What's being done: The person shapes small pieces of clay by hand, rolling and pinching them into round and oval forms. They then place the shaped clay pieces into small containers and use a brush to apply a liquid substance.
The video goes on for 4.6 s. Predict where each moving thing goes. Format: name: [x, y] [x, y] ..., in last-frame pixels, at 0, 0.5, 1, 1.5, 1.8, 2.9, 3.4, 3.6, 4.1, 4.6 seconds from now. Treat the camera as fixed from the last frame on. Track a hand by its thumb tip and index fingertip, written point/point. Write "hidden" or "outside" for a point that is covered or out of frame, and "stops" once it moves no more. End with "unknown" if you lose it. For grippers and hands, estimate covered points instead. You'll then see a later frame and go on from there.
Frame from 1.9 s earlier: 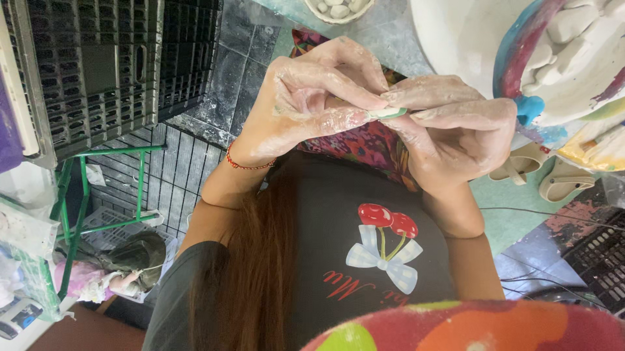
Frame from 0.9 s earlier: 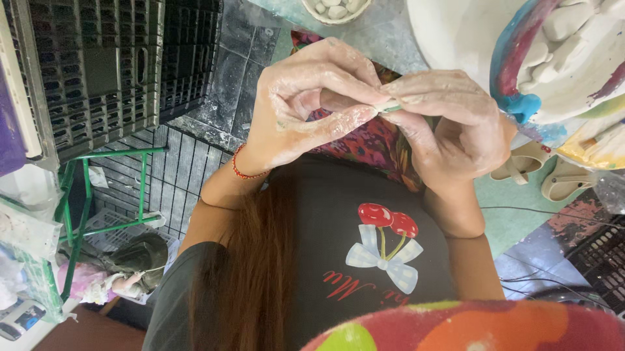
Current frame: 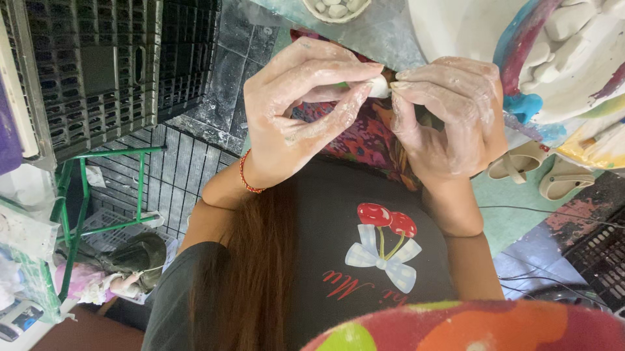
small white hand-shaped clay piece: [377, 87] [365, 81] [361, 96] [357, 112] [355, 99] [368, 103] stops
left hand: [360, 93]/[368, 66] [350, 81]/[358, 65] [348, 89]/[364, 79] [349, 110]/[362, 99] [346, 91]/[359, 87] [354, 112]/[356, 97] stops
right hand: [390, 78]/[410, 86] [384, 99]/[404, 101] [369, 127]/[382, 120] [359, 125]/[382, 117] [359, 121]/[383, 115] [368, 113]/[395, 106] [371, 114]/[395, 116] [372, 113]/[397, 117] [373, 114]/[393, 116] [373, 115]/[390, 118]

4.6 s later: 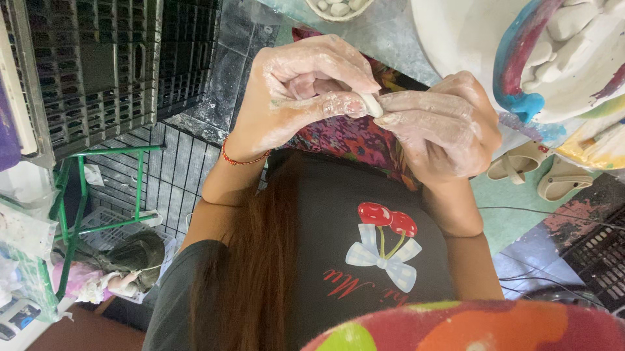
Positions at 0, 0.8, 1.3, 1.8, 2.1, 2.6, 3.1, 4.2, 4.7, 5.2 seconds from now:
small white hand-shaped clay piece: [372, 104] [366, 117] [367, 122] [367, 121] [366, 122] [367, 108] [369, 102] [359, 100] [358, 91] [359, 90]
left hand: [360, 110]/[363, 93] [356, 116]/[369, 101] [360, 118]/[376, 108] [363, 117]/[372, 110] [360, 118]/[373, 110] [356, 104]/[368, 96] [351, 108]/[372, 98] [339, 99]/[368, 81] [336, 105]/[366, 71] [336, 108]/[367, 75]
right hand: [378, 111]/[395, 115] [367, 129]/[390, 124] [370, 138]/[392, 123] [370, 135]/[391, 122] [367, 136]/[390, 121] [369, 130]/[392, 120] [377, 121]/[401, 114] [355, 120]/[381, 97] [356, 132]/[377, 107] [376, 125]/[377, 98]

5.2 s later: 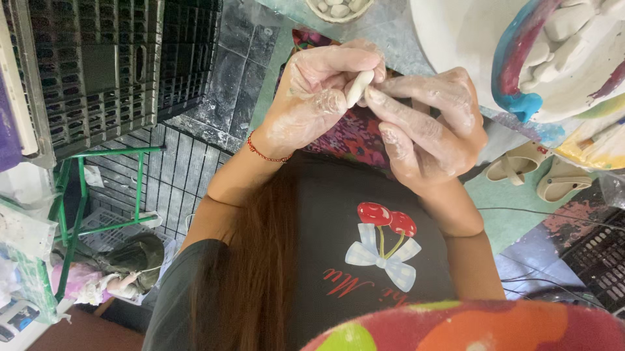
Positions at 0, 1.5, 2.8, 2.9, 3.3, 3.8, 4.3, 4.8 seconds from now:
small white hand-shaped clay piece: [358, 88] [362, 85] [376, 99] [377, 99] [379, 99] [381, 101] [378, 99] [383, 97]
left hand: [335, 106]/[366, 73] [337, 101]/[368, 70] [365, 114]/[374, 87] [366, 114]/[375, 87] [369, 114]/[376, 95] [368, 114]/[375, 95] [369, 117]/[360, 96] [368, 116]/[364, 105]
right hand: [375, 123]/[376, 96] [372, 125]/[370, 105] [378, 112]/[394, 115] [376, 113]/[394, 113] [378, 111]/[400, 104] [369, 115]/[418, 118] [372, 124]/[412, 116] [380, 106]/[404, 108]

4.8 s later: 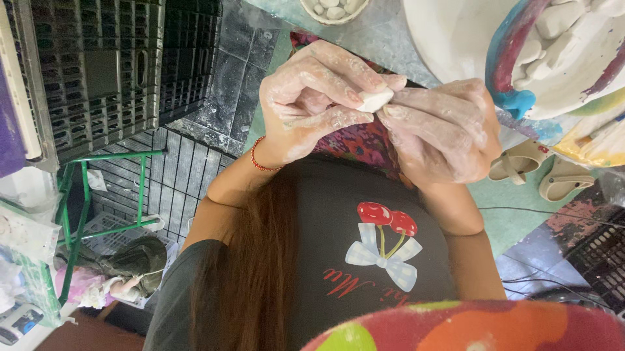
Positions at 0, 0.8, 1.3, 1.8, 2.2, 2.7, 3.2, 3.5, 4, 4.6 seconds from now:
small white hand-shaped clay piece: [375, 99] [370, 98] [378, 101] [380, 101] [379, 100] [369, 98] [377, 94] [345, 98] [346, 75] [360, 69]
left hand: [361, 118]/[356, 107] [361, 117]/[347, 101] [365, 121]/[360, 103] [366, 122]/[360, 108] [365, 119]/[359, 105] [362, 118]/[359, 85] [363, 114]/[368, 88] [333, 108]/[337, 81] [336, 75]/[331, 76] [350, 61]/[356, 46]
right hand: [373, 108]/[396, 110] [377, 114]/[417, 108] [390, 99]/[416, 101] [392, 96]/[417, 99] [390, 97]/[415, 101] [398, 107]/[439, 99] [406, 96]/[415, 83] [352, 108]/[368, 91] [358, 76]/[351, 82] [373, 62]/[359, 71]

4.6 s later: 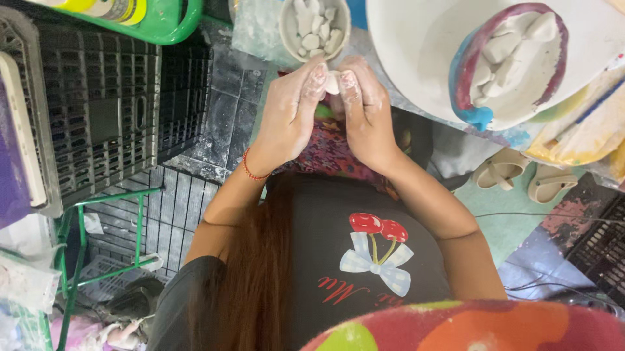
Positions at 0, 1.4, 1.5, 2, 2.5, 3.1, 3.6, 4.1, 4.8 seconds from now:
small white hand-shaped clay piece: [332, 83] [327, 47] [329, 46] [348, 31] [337, 34] [325, 37] hidden hidden hidden
left hand: [321, 74]/[327, 64] [319, 53]/[315, 22] [321, 51]/[320, 28] [315, 33]/[314, 23] [316, 41]/[323, 27] [313, 35]/[323, 13] [319, 36]/[323, 16] [320, 35]/[322, 13] [320, 31]/[322, 24]
right hand: [343, 75]/[333, 85] [345, 38]/[335, 58] [344, 38]/[334, 53] [361, 26]/[352, 2] [336, 42]/[332, 47] [341, 34]/[334, 31] [331, 37]/[332, 33] [339, 36]/[340, 32] [334, 45]/[339, 42]

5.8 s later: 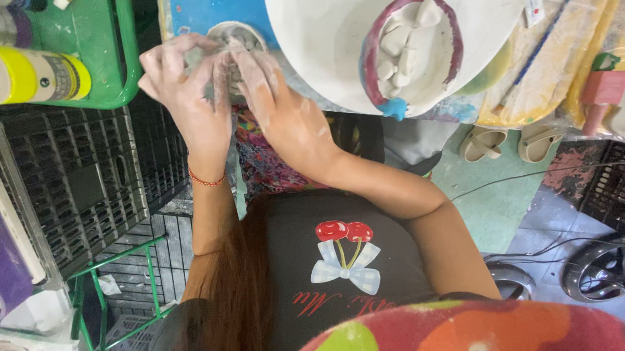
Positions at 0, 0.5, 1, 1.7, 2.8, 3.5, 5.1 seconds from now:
rounded triangular white clay piece: [428, 14] [428, 14] [411, 26] [418, 37] [424, 41] [416, 41] [404, 36]
left hand: [227, 62]/[225, 56] [294, 94]/[291, 78] [357, 104]/[351, 52] [356, 60]/outside [370, 42]/outside [394, 32]/outside [382, 26]/[396, 6]
right hand: [244, 94]/[240, 48] [455, 61]/[482, 38] [421, 47]/[431, 25] [419, 49]/[438, 33] [426, 49]/[436, 34] [430, 49]/[444, 45] outside

